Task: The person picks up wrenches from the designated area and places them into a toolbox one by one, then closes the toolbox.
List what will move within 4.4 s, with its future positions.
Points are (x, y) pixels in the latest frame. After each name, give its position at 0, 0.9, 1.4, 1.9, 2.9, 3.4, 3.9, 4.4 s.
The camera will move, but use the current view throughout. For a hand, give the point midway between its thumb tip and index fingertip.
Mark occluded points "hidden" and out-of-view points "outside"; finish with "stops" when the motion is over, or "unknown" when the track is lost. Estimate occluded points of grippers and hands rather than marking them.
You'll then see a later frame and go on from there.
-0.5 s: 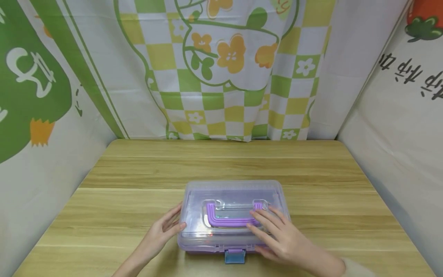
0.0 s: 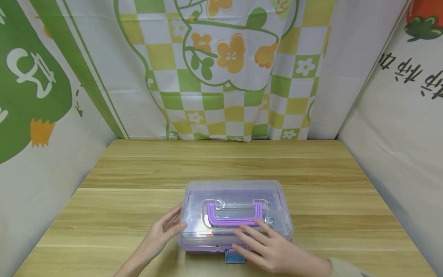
right hand: (233, 248) (225, 248) (231, 261) (235, 256) (229, 249) (230, 248) (231, 246) unknown

